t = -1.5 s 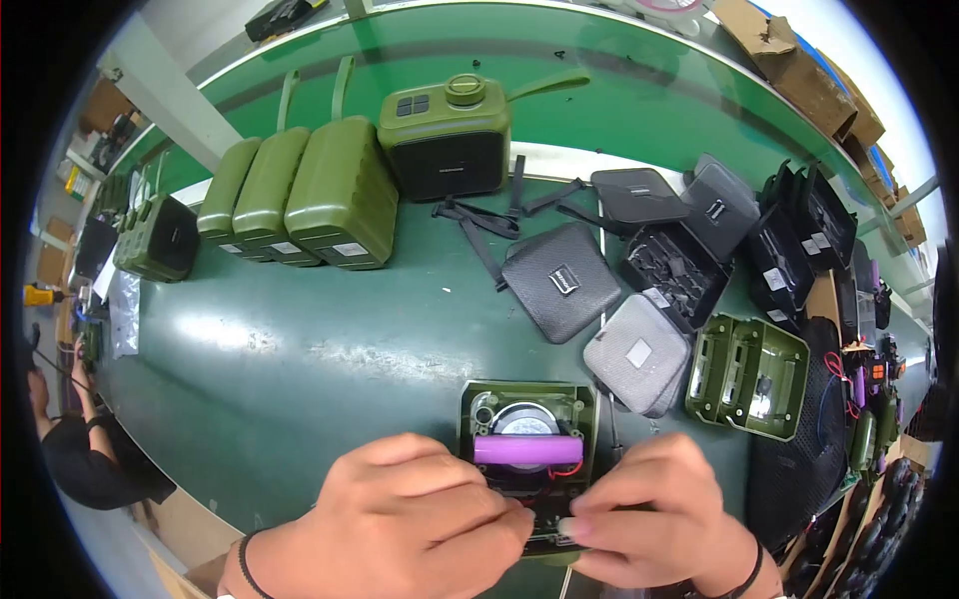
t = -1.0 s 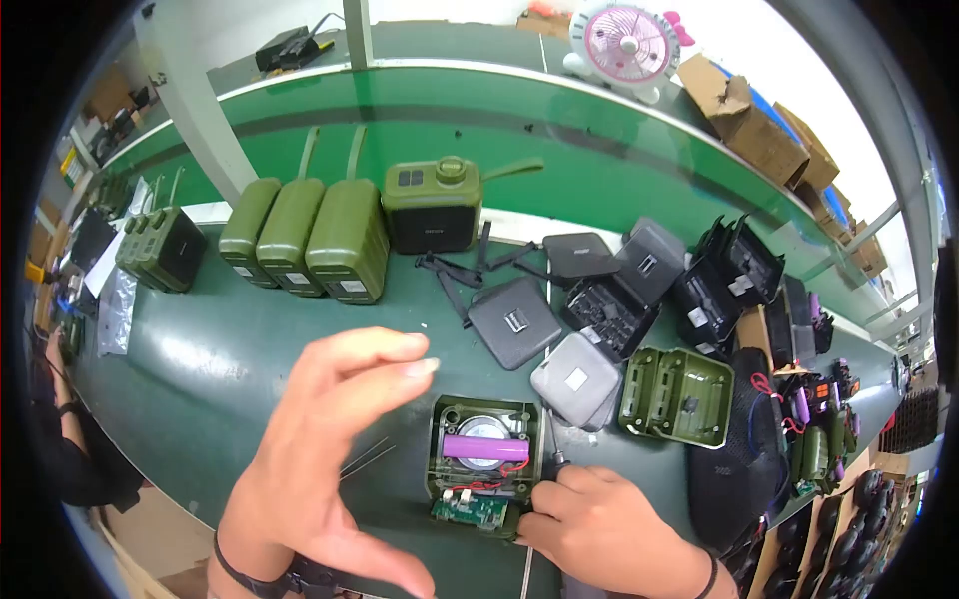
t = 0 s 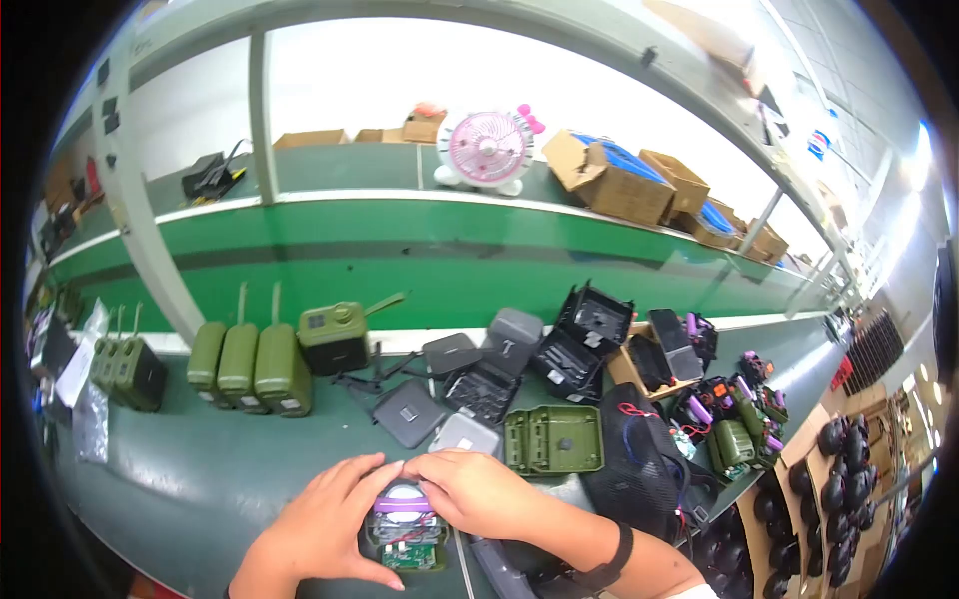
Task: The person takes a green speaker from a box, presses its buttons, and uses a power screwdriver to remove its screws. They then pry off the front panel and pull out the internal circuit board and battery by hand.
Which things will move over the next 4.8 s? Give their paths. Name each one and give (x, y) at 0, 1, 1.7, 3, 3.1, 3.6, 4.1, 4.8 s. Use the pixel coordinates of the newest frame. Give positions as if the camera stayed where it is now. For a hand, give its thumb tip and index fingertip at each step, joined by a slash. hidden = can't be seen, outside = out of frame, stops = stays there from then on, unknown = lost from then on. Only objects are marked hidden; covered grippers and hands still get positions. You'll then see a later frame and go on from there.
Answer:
open green speaker half with battery and circuit board: (406, 526) (405, 523) (407, 484) (771, 384) (771, 384) hidden hidden hidden
green speaker with strap: (207, 361) (207, 361) (207, 361) (207, 361) (207, 361) (207, 361) (207, 361) (363, 437)
left hand: (404, 587)/(396, 469) (403, 543)/(375, 464) (416, 543)/(366, 465) (253, 499)/(240, 401) (227, 481)/(220, 397) (373, 497)/(357, 455) (200, 366)/(172, 357) (272, 443)/(289, 407)
right hand: (422, 491)/(408, 471) (438, 569)/(396, 471) (442, 573)/(414, 490) (788, 355)/(813, 367) (801, 341)/(824, 349) outside/(492, 597) outside/(355, 590) (366, 509)/(366, 435)

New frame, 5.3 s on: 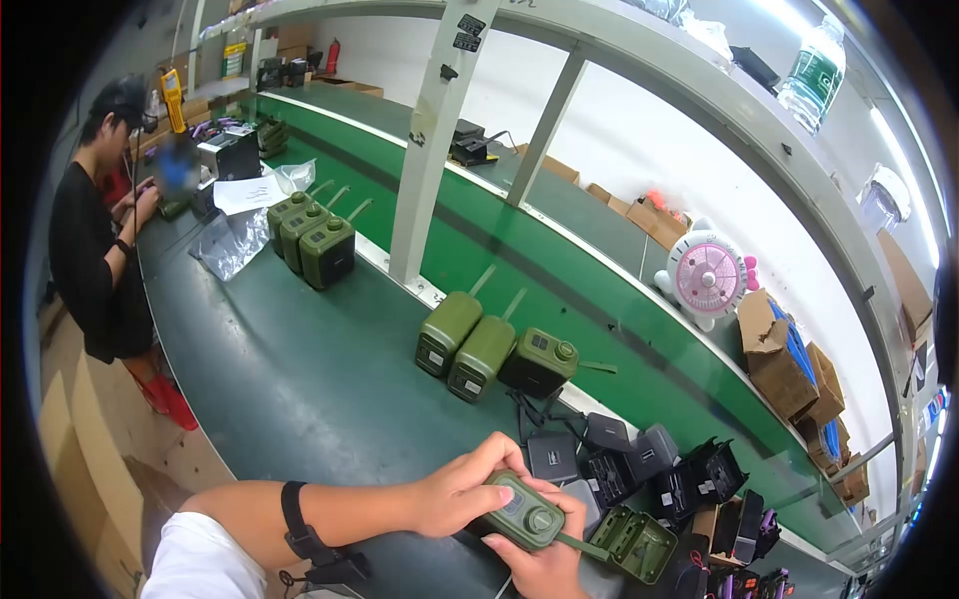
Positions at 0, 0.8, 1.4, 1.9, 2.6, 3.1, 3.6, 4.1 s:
green speaker with strap: (518, 514) (516, 514) (515, 514) (512, 512) (509, 516) (508, 517) (508, 518) (502, 525)

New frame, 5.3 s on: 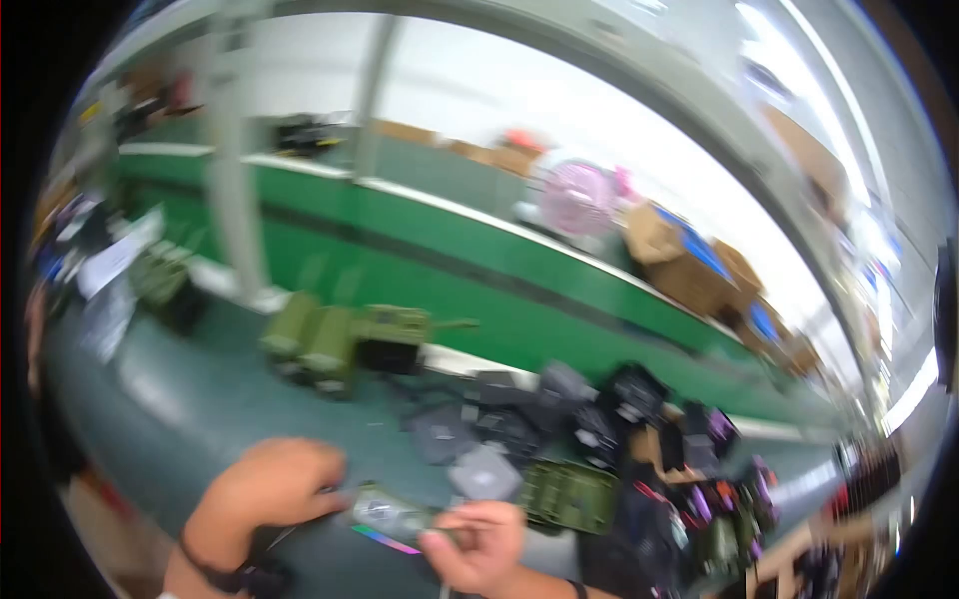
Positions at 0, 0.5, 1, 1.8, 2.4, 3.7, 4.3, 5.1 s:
green speaker with strap: (390, 520) (432, 528) (416, 525) (392, 521) (390, 518) (400, 520) (396, 520) (392, 519)
metal tweezers: hidden hidden hidden hidden (317, 419) (360, 408) (297, 439) (336, 431)

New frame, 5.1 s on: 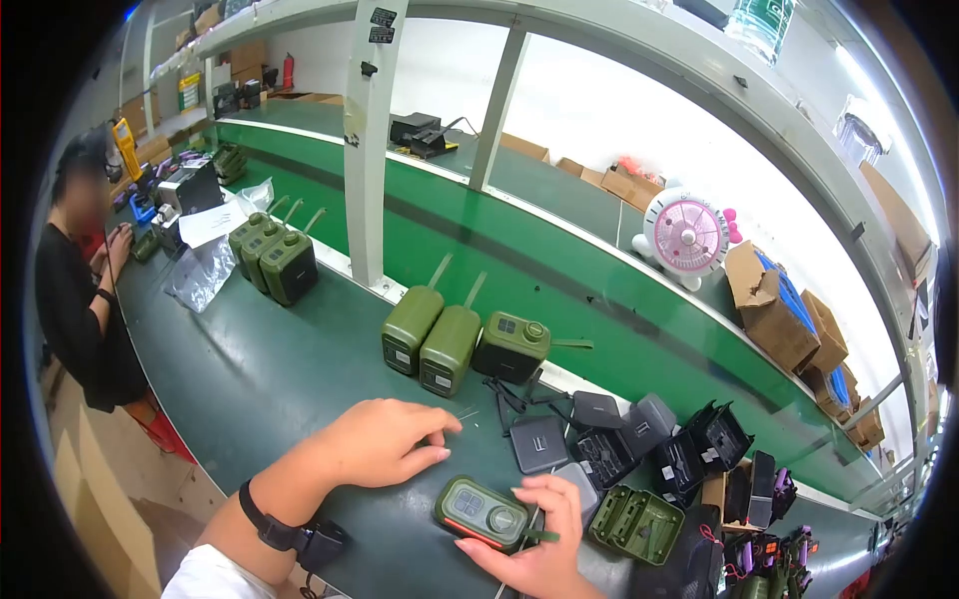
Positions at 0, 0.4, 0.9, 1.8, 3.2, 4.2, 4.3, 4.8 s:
green speaker with strap: (482, 514) (483, 517) (513, 524) (514, 524) hidden (506, 512) stops
left hand: (446, 449)/(449, 435) (461, 477)/(472, 440) (500, 555)/(515, 494) (502, 549)/(513, 501) (493, 536)/(505, 485) (495, 547)/(505, 492) stops
right hand: (465, 537)/(521, 496) (461, 539)/(501, 494) (492, 549)/(536, 495) (506, 535)/(564, 504) (487, 558)/(561, 505) (467, 551)/(543, 478) stops

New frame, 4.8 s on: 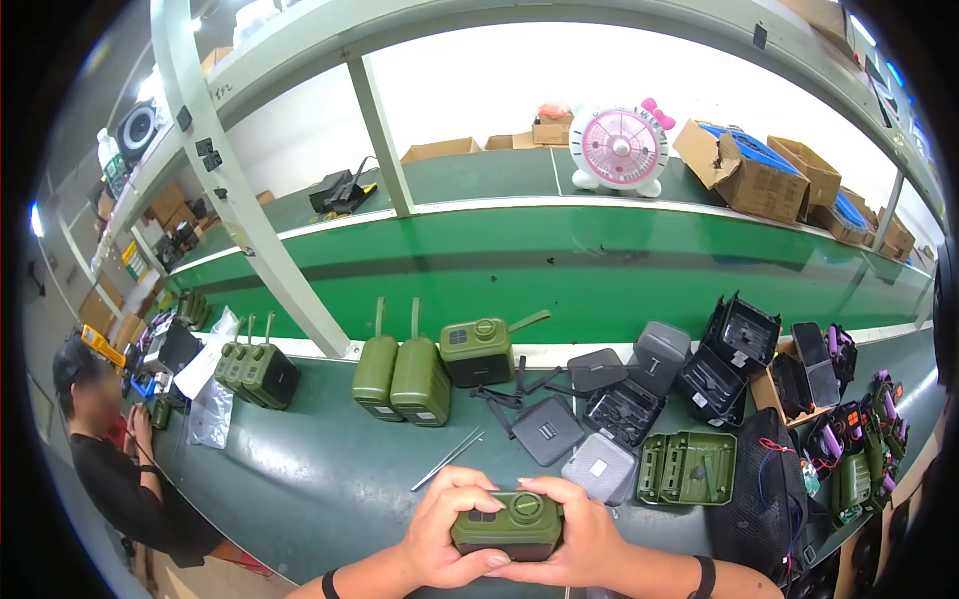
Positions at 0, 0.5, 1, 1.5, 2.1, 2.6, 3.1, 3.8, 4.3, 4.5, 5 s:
green speaker with strap: (506, 526) (505, 525) (506, 519) (499, 544) (494, 550) (493, 547) (496, 545) (494, 545) (500, 538) (501, 537) (521, 539)
dark speaker front grille panel: (506, 553) (506, 550) (508, 543) (507, 542) (498, 550) (498, 546) (501, 545) (501, 540) (510, 531) (515, 532) (533, 461)
metal tweezers: (448, 460) (448, 460) (448, 460) (457, 451) (445, 539) (451, 570) (462, 565) (461, 560) (434, 535) (430, 521) (421, 522)
left hand: (513, 559)/(494, 500) (512, 558)/(487, 500) (507, 552)/(476, 492) (455, 478)/(444, 470) (435, 550)/(426, 543) (444, 587)/(434, 578) (454, 582)/(450, 576) (458, 579)/(455, 577) (432, 554)/(424, 547) (427, 548)/(415, 526) (465, 579)/(468, 542)
right hand: (491, 572)/(529, 482) (494, 572)/(529, 484) (492, 570)/(527, 478) (491, 594)/(487, 501) (474, 585)/(483, 519) (477, 585)/(470, 537) (479, 585)/(472, 535) (479, 584)/(479, 504) (477, 582)/(490, 503) (477, 576)/(493, 521) (519, 519)/(556, 453)

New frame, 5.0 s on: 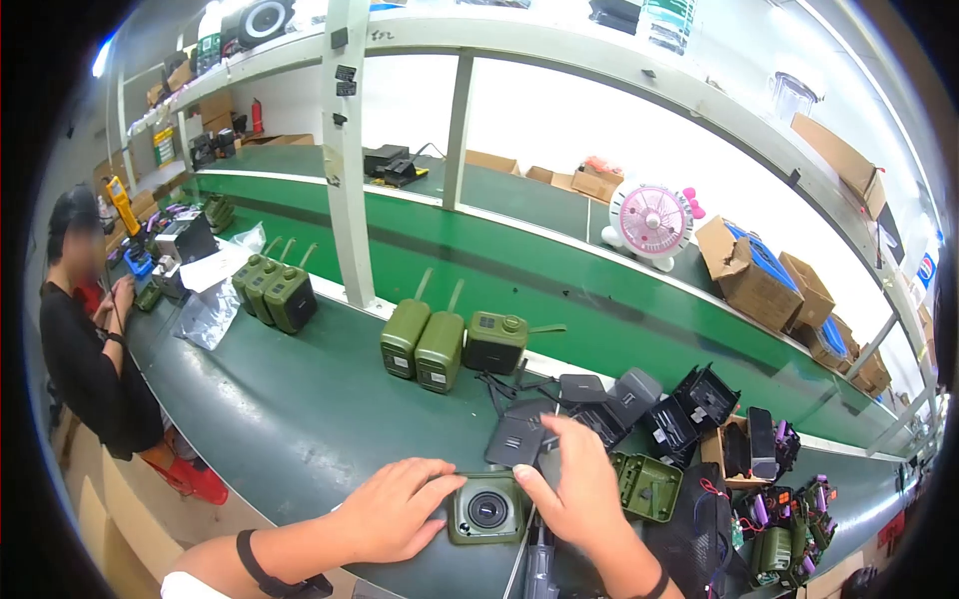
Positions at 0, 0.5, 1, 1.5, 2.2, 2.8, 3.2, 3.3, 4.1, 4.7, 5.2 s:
green speaker with strap: (487, 509) (487, 508) (476, 498) (460, 528) (465, 527) (462, 527) (465, 521) (465, 522) (465, 513) (485, 520) (481, 521)
gray corded power screwdriver: (539, 572) (554, 554) (418, 442) (398, 424) (458, 444) (438, 440) (399, 509) (415, 506) (444, 545) (531, 431) (535, 428)
left hand: (440, 527)/(461, 487) outside/(572, 592) (440, 448)/(409, 395) (352, 461)/(460, 412) (410, 463)/(493, 470) (375, 448)/(479, 453) (290, 501)/(463, 511) (311, 501)/(470, 515) (518, 559)/(495, 567) (468, 430)/(576, 446) (508, 407)/(567, 439)
right hand: (512, 475)/(554, 429) (640, 528)/(657, 518) (492, 506)/(473, 463) (432, 516)/(461, 490) (435, 519)/(467, 508) (437, 520)/(461, 498) (451, 502)/(454, 476) (451, 502)/(454, 476) (460, 516)/(451, 473) (484, 516)/(515, 480) (485, 514)/(510, 480)

